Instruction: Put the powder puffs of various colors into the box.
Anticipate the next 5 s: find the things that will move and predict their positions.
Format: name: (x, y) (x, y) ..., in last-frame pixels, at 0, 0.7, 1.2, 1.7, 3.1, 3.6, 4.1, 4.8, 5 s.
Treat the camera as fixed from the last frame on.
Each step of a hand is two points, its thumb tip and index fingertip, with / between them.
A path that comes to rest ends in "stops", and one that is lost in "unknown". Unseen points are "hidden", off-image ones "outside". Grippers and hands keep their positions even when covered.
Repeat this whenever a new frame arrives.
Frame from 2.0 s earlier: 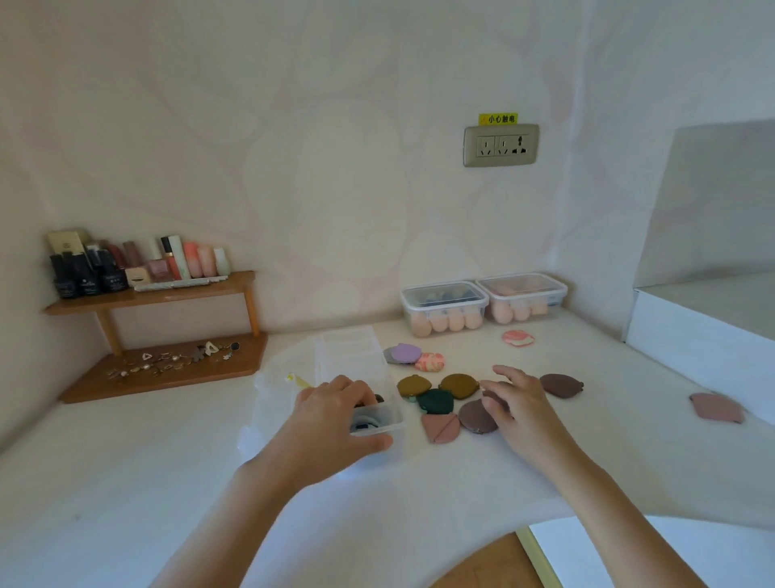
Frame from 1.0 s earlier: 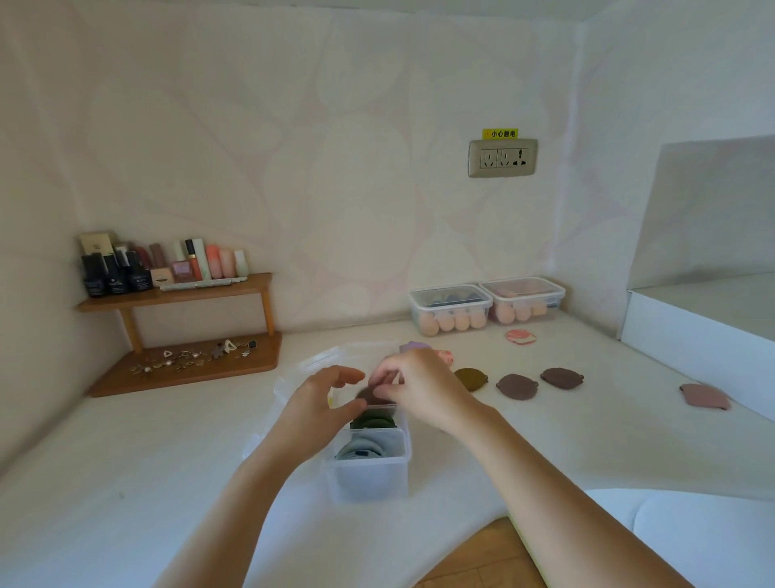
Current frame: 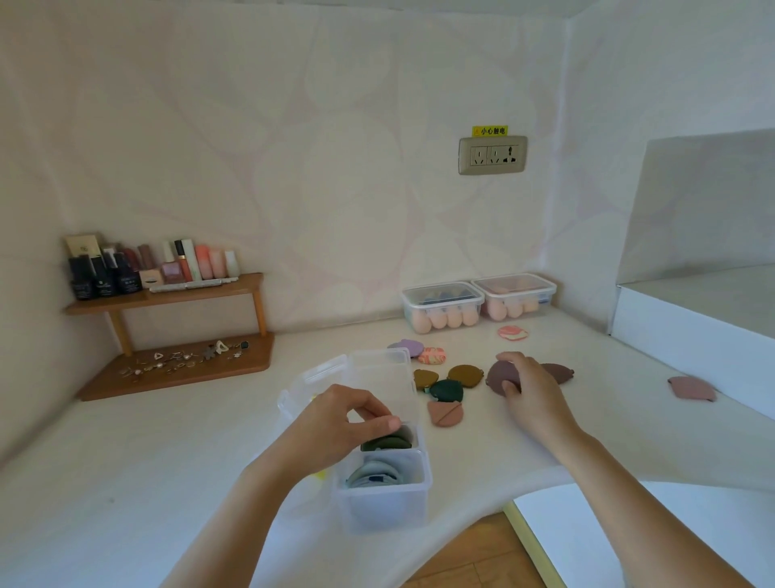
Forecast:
mauve-brown powder puff: (503, 377) (394, 383) (394, 410) (389, 421) hidden hidden hidden hidden hidden
mauve-brown powder puff: (556, 373) (556, 373) (556, 373) (556, 373) (530, 370) (387, 378) (387, 389) (393, 412) hidden
left hand: (400, 418)/(397, 422) (394, 431)/(390, 422) (396, 431)/(392, 425) (401, 442)/(391, 427) (396, 422)/(399, 410) (397, 429)/(393, 417) (396, 432)/(391, 421) (395, 434)/(388, 422) (394, 426)/(387, 418)
right hand: (508, 385)/(500, 358) (397, 387)/(382, 369) (390, 399)/(378, 400) (399, 407)/(392, 430) (535, 374)/(528, 357) (397, 368)/(392, 361) (398, 377)/(391, 374) (387, 408)/(382, 418) (393, 381)/(393, 389)

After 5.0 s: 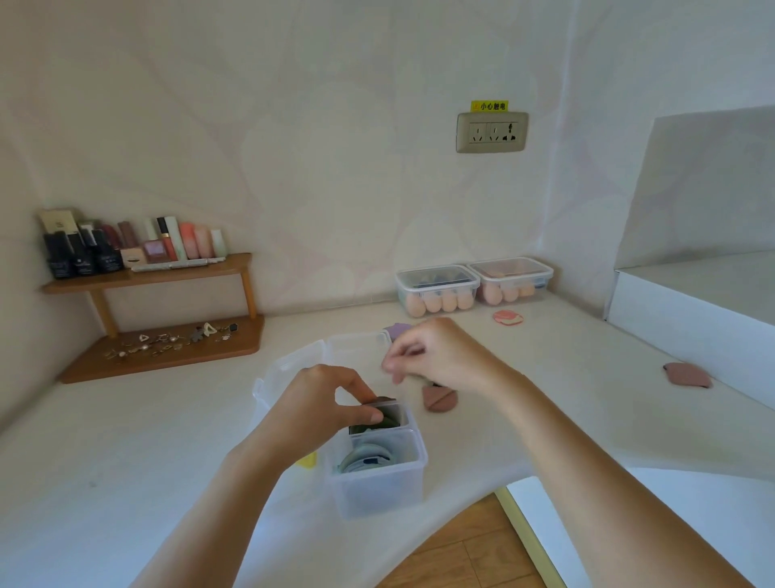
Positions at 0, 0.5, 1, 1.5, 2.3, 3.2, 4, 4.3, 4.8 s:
lavender powder puff: (398, 331) (398, 331) (391, 308) (363, 344) (357, 377) (367, 407) stops
dusty pink powder puff: (687, 375) (687, 375) (687, 375) (687, 375) (687, 375) (687, 375) (566, 356) (483, 337) (380, 349)
clear compartment box with hinged lid: (374, 433) (371, 418) (366, 409) (366, 408) (366, 408) (369, 428) (374, 425) (364, 428) (338, 442)
left hand: (384, 411)/(376, 403) (378, 389)/(379, 378) (370, 383)/(370, 371) (374, 380)/(372, 366) (376, 387)/(371, 373) (377, 411)/(395, 377) (390, 403)/(412, 381) (380, 405)/(403, 388) (352, 385)/(359, 382)
right hand: (383, 366)/(383, 373) (417, 322)/(424, 321) (400, 308)/(395, 297) (366, 343)/(364, 333) (361, 363)/(351, 378) (551, 366)/(564, 347) (551, 365)/(547, 351) (482, 346)/(459, 312) (379, 357)/(375, 351)

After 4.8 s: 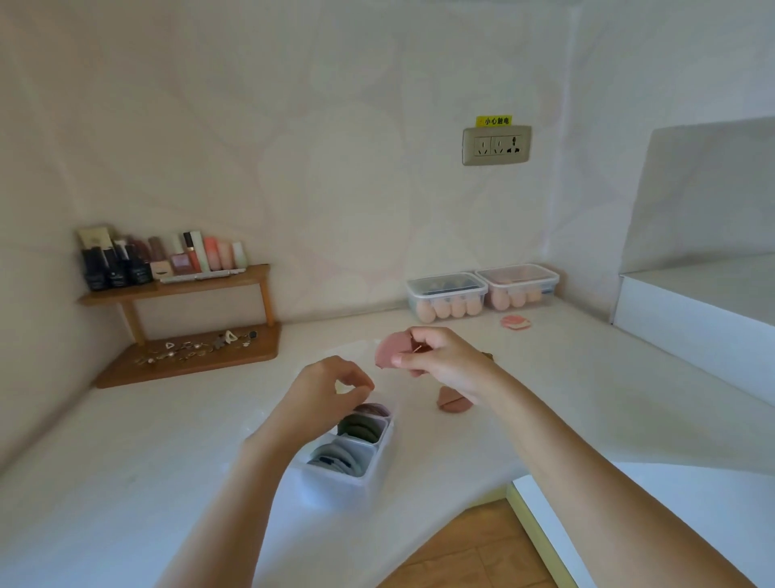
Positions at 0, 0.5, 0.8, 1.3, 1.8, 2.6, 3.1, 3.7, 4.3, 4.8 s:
dusty pink powder puff: (395, 350) (374, 359) (381, 366) (387, 396) hidden hidden hidden hidden hidden hidden
dusty pink powder puff: (454, 400) (454, 400) (454, 400) (455, 396) (396, 364) hidden hidden hidden hidden hidden
pink marbled powder puff: (437, 343) (437, 343) (437, 343) (437, 343) (437, 343) (437, 343) (437, 343) (433, 332) (379, 344) (394, 363)
clear compartment box with hinged lid: (356, 439) (356, 439) (356, 439) (360, 440) (361, 443) (357, 443) (359, 444) (368, 427) (374, 417) (376, 417)
left hand: (369, 386)/(375, 383) (376, 371)/(373, 362) (384, 368)/(393, 369) (373, 377)/(377, 400) (377, 389)/(386, 394) (370, 381)/(383, 392) (397, 401)/(391, 397) (400, 381)/(394, 381) (399, 372)/(392, 371) (401, 374)/(389, 370)
right hand: (393, 359)/(389, 353) (371, 362)/(368, 354) (408, 363)/(409, 354) (445, 403)/(445, 398) (408, 350)/(406, 348) (389, 361)/(386, 376) (468, 344)/(466, 338) (426, 329)/(435, 333) (374, 328)/(374, 333) (381, 353)/(385, 352)

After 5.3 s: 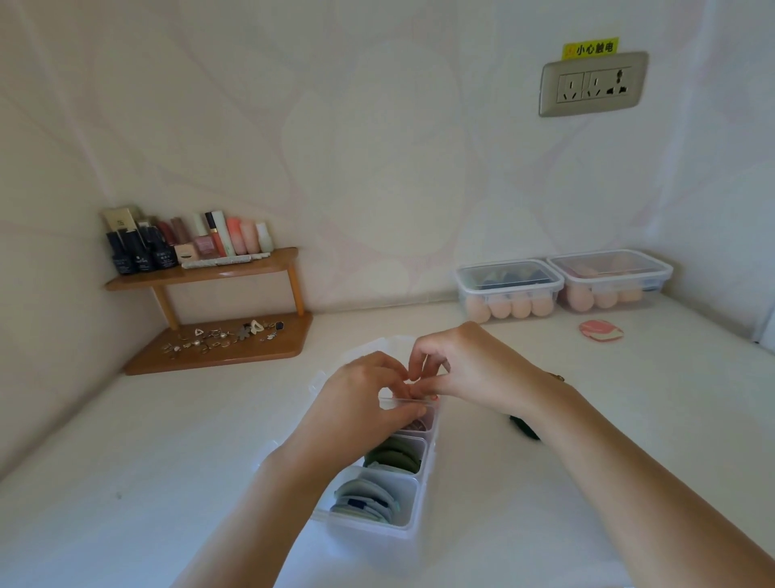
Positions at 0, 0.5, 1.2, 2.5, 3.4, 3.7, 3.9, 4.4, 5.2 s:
pink marbled powder puff: (425, 394) (429, 415) stops
pink marbled powder puff: (599, 330) (599, 330) (560, 334) (403, 359) (414, 384) (414, 389) (415, 389) (420, 403) (426, 409)
left hand: (431, 402)/(420, 392) (436, 399)/(421, 384) (418, 395)/(421, 408) (423, 400)/(417, 396) (420, 400)/(421, 390) (389, 380)/(421, 391) (382, 376)/(412, 385) (386, 385)/(418, 399) (399, 386)/(422, 389)
right hand: (407, 392)/(412, 384) (517, 300)/(516, 313) (553, 332)/(573, 334) (411, 348)/(399, 339) (402, 371)/(401, 369) (400, 376)/(392, 367) (403, 374)/(399, 371) (426, 375)/(421, 375) (441, 380)/(432, 382)

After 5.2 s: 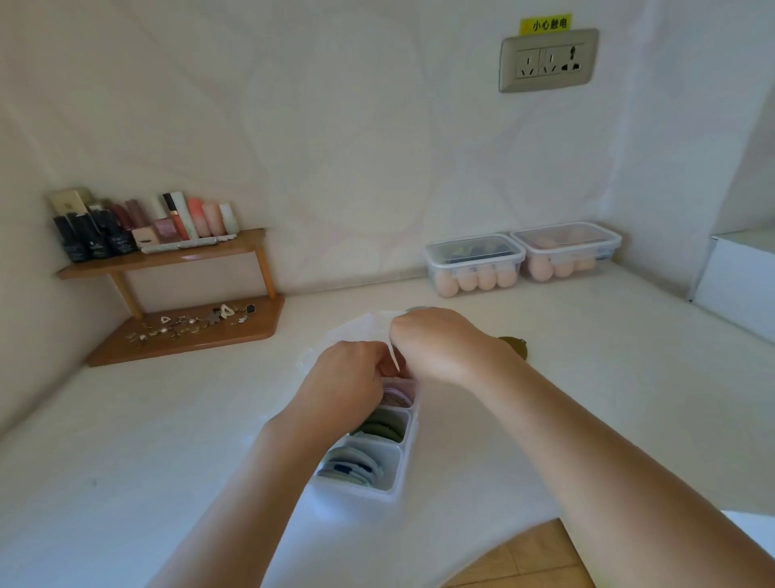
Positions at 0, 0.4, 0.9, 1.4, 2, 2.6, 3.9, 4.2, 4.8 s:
mustard brown powder puff: (513, 348) (509, 348) (505, 349) (521, 337) (399, 341) (403, 364) hidden hidden hidden
mustard brown powder puff: (465, 354) (465, 354) (465, 354) (465, 354) (465, 354) (465, 354) (411, 329) (406, 354) (404, 361)
left hand: (372, 357)/(395, 358) (386, 353)/(403, 361) (383, 351)/(393, 362) (382, 347)/(382, 340) (381, 353)/(388, 342) (394, 361)/(407, 351) (397, 360)/(408, 350) (401, 361)/(406, 350) (405, 362)/(407, 345)
right hand: (412, 348)/(404, 351) (428, 353)/(423, 374) (505, 344)/(517, 320) (527, 328)/(526, 312) (391, 340)/(385, 328) (405, 322)/(415, 328) (434, 320)/(422, 306) (414, 343)/(404, 335) (407, 354)/(395, 361)

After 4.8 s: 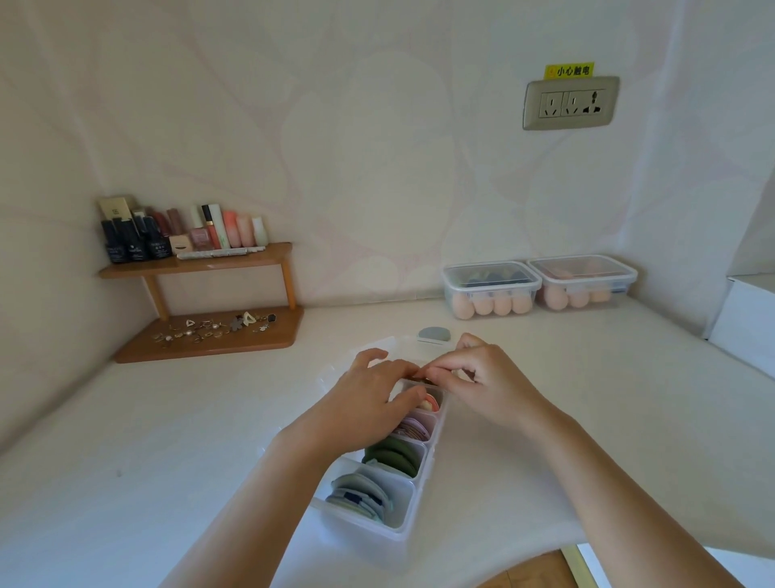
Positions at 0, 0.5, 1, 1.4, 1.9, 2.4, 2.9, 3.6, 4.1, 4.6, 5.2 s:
dark teal powder puff: (514, 408) (512, 407) (513, 392) (468, 363) (424, 364) (421, 373) (421, 381) (383, 360) stops
grey-blue powder puff: (435, 335) (435, 335) (435, 335) (435, 335) (435, 335) (435, 335) (434, 333) (433, 332) (439, 331) (398, 323) (390, 349)
clear compartment box with hinged lid: (389, 462) (388, 460) (388, 459) (392, 459) (394, 457) (393, 458) (392, 460) (387, 460) (359, 442) stops
left hand: (424, 380)/(425, 363) (420, 379)/(431, 367) (420, 380)/(429, 368) (419, 379)/(428, 371) (419, 375)/(434, 375) (417, 374)/(430, 370) (417, 377)/(422, 363) (403, 371)/(413, 363) (371, 356)/(375, 344) (396, 366)/(386, 347) (393, 368)/(387, 361)
right hand: (425, 371)/(413, 378) (497, 376)/(514, 368) (509, 384)/(504, 367) (469, 359)/(468, 335) (423, 358)/(417, 342) (429, 362)/(419, 351) (440, 370)/(421, 368) (431, 330)/(442, 321) (437, 335)/(438, 314) (399, 318)/(397, 310) (387, 345)/(385, 348)

